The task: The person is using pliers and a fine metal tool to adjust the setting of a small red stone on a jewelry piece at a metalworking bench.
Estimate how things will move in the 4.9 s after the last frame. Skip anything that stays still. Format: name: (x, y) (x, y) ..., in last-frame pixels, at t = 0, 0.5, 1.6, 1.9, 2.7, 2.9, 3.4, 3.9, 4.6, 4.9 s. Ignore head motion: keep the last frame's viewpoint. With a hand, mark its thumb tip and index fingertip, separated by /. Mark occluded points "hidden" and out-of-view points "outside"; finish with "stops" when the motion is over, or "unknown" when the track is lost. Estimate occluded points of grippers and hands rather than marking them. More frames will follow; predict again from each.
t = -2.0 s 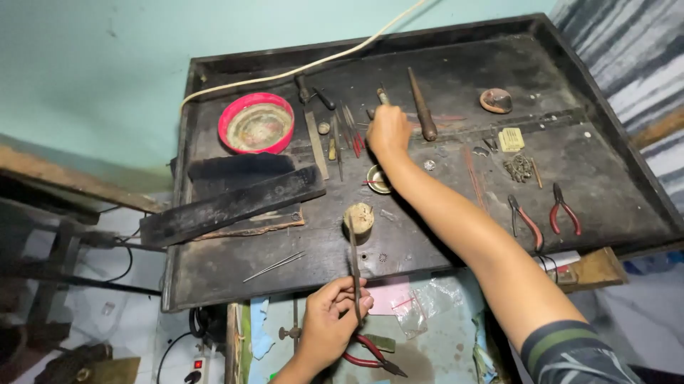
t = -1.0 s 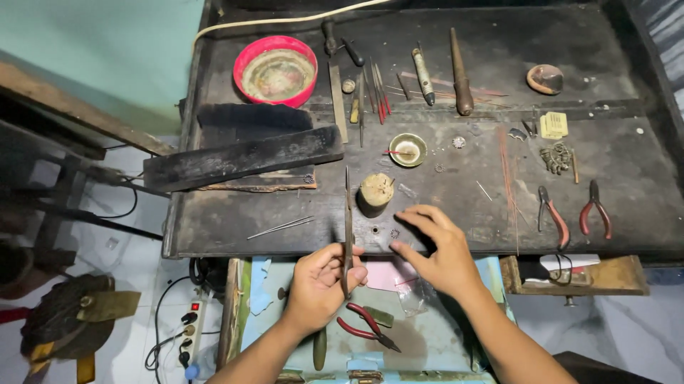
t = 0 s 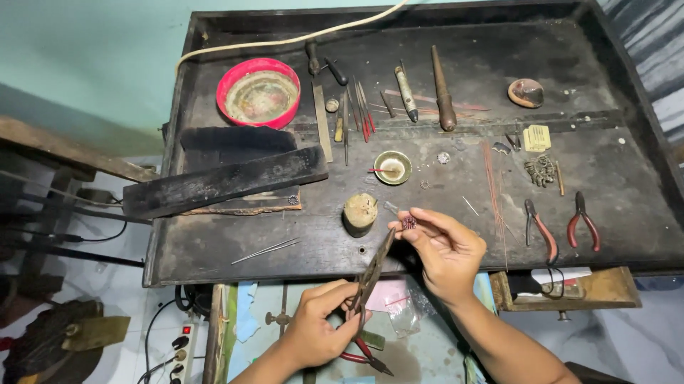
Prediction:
small jewelry piece with red stones: (408, 222) (406, 233) (405, 234) (404, 233) (406, 234) (408, 235) (411, 236) (410, 236) (405, 233) (403, 232)
left hand: (368, 309)/(369, 304) (369, 316)/(367, 309) (369, 317)/(367, 312) (369, 317)/(365, 314) (369, 317)/(358, 321) (368, 316)/(363, 317) (368, 317)/(361, 318) (369, 317)/(364, 315) (365, 314)/(355, 320) (365, 315)/(358, 320)
right hand: (408, 231)/(413, 214) (409, 242)/(413, 225) (401, 246)/(410, 229) (401, 246)/(409, 227) (402, 247)/(416, 231) (403, 246)/(419, 233) (403, 248)/(424, 236) (403, 245)/(420, 232) (402, 245)/(411, 227) (401, 242)/(409, 226)

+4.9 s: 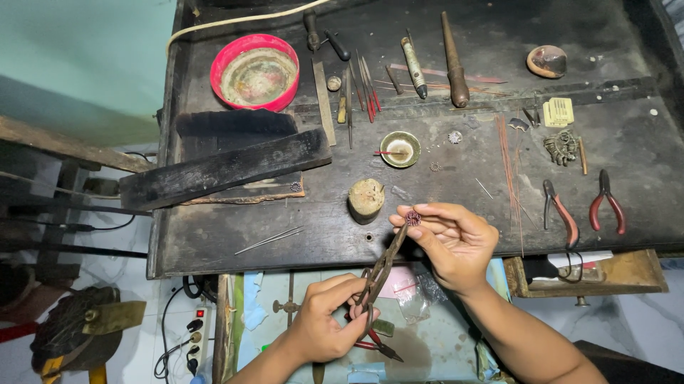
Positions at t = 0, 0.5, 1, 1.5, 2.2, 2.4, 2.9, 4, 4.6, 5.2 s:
small jewelry piece with red stones: (413, 219) (409, 216) (415, 219) (415, 218) (420, 216) (419, 213) (416, 216) (426, 214) (418, 217) (416, 216)
left hand: (373, 307)/(366, 311) (373, 305)/(368, 309) (378, 304)/(378, 304) (376, 305)/(374, 304) (379, 308)/(386, 298) (378, 308)/(384, 297) (376, 306)/(376, 304) (378, 311)/(370, 313) (374, 305)/(365, 312) (377, 308)/(379, 305)
right hand: (411, 230)/(418, 212) (407, 231)/(416, 219) (419, 227)/(430, 224) (417, 225)/(431, 223) (424, 223)/(435, 220) (425, 222)/(432, 214) (422, 223)/(426, 217) (434, 219)/(435, 213) (423, 224)/(424, 216) (423, 221)/(420, 216)

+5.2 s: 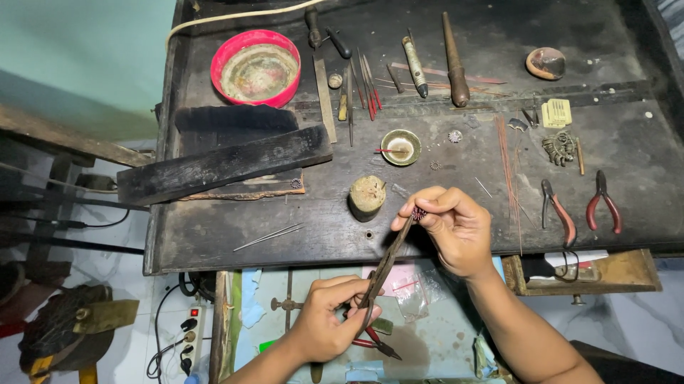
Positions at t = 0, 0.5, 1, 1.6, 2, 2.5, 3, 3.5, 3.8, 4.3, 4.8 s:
small jewelry piece with red stones: (418, 213) (416, 214) (417, 212) (416, 210) (414, 211) (434, 199) (422, 212) stops
left hand: (378, 305)/(380, 302) (380, 307)/(378, 305) (383, 310)/(387, 305) (376, 301)/(380, 298) (374, 298)/(372, 305) (390, 297)/(398, 292) (380, 302)/(389, 291) (378, 301)/(385, 293) (376, 297)/(371, 304) (377, 295)/(369, 303) (377, 299)/(382, 298)
right hand: (425, 218)/(423, 213) (423, 219)/(421, 212) (425, 217)/(424, 210) (425, 215)/(416, 205) (422, 216)/(415, 207) (435, 205)/(437, 197) (426, 217)/(429, 210) (430, 218)/(431, 210) (428, 218)/(427, 211) stops

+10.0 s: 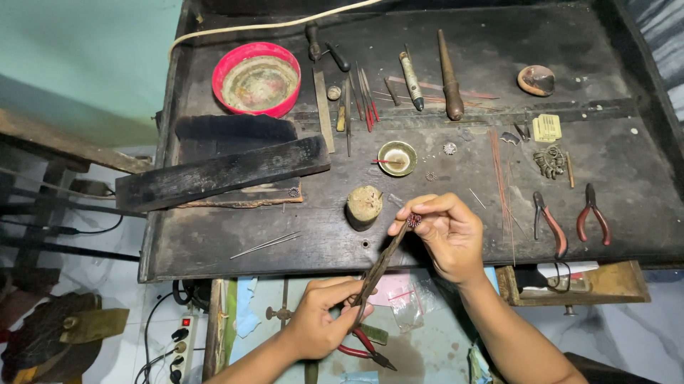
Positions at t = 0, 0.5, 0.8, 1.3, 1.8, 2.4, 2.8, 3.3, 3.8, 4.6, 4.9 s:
left hand: (370, 304)/(370, 307) (373, 309)/(381, 298) (373, 305)/(373, 309) (373, 310)/(380, 301) (372, 305)/(375, 301) (372, 304)/(379, 296) (373, 309)/(382, 297) (372, 307)/(375, 297) (370, 301)/(377, 295) (372, 305)/(378, 296) (372, 302)/(373, 300)
right hand: (420, 225)/(417, 214) (425, 227)/(428, 224) (422, 227)/(424, 224) (429, 223)/(427, 217) (425, 224)/(420, 217) (422, 225)/(420, 217) (423, 224)/(425, 214) (425, 224)/(423, 214) stops

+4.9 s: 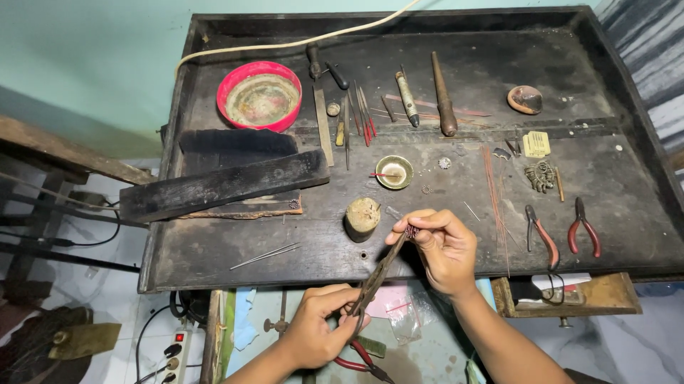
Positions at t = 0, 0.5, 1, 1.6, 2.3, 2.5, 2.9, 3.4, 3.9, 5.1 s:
left hand: (369, 313)/(370, 311) (368, 316)/(378, 306) (368, 318)/(372, 310) (366, 316)/(372, 309) (367, 313)/(369, 314) (368, 317)/(370, 314) (367, 315)/(372, 310) (367, 316)/(371, 311) (366, 312)/(363, 315) (364, 327)/(365, 323)

